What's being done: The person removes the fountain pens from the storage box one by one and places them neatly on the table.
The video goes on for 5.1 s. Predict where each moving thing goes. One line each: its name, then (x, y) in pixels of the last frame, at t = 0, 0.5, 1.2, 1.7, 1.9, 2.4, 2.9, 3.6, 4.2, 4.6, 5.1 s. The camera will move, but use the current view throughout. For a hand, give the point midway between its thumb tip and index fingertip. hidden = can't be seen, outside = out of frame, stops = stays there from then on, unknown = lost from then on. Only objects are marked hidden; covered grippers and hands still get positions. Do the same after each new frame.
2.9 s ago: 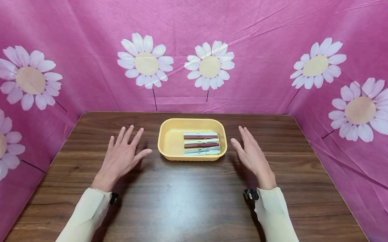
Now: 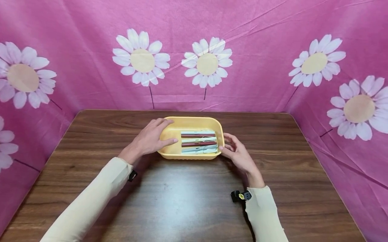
left hand: (178, 131) (183, 129) (189, 129) (189, 130) (191, 130) (193, 130) (195, 129) (194, 134) stops

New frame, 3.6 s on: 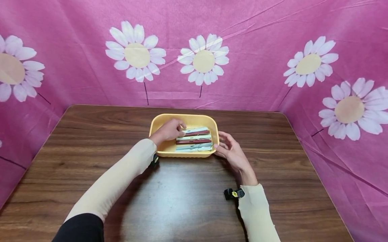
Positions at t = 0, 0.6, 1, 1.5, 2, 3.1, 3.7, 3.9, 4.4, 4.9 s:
light blue fountain pen: (192, 131) (192, 131) (191, 130) (191, 131) (191, 130) (188, 127) (184, 125) (182, 124) (178, 122) (173, 120)
left hand: (189, 132) (187, 133) (187, 132) (187, 131) (188, 130) (185, 126) (180, 124) (178, 123) (172, 121) (166, 120)

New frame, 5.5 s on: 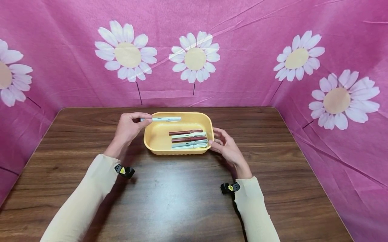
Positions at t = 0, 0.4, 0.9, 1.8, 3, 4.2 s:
light blue fountain pen: (161, 119) (155, 119) (147, 120) (132, 121) (120, 128) (119, 131)
left hand: (154, 118) (148, 118) (139, 117) (124, 119) (112, 126) (110, 130)

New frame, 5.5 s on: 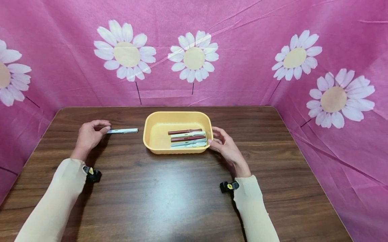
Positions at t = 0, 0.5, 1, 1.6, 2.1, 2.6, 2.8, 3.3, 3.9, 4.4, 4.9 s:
left hand: (110, 126) (117, 121) (143, 119) (165, 126) (176, 128) (181, 126) (183, 125) (186, 121) (188, 130) (184, 136) (183, 132)

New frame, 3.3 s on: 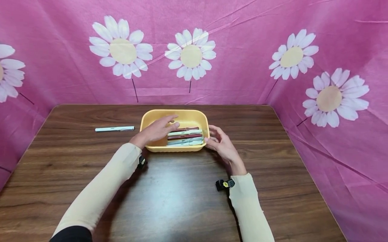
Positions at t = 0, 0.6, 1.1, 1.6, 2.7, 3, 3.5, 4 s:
dark red fountain pen: (182, 129) (183, 129) (181, 131) (180, 128) (174, 121) (170, 120) (166, 120) (162, 121)
left hand: (182, 120) (185, 128) (180, 134) (179, 130) (171, 123) (167, 121) (163, 122) (158, 123)

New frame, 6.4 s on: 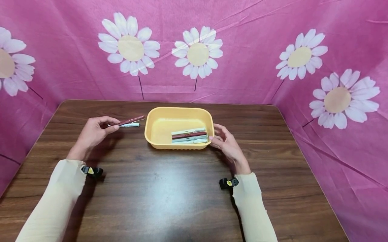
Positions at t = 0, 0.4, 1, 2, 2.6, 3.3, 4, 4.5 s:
dark red fountain pen: (126, 122) (120, 127) stops
left hand: (120, 124) (115, 128) (115, 130) (115, 129) (111, 129) (113, 127) (134, 125) (147, 124)

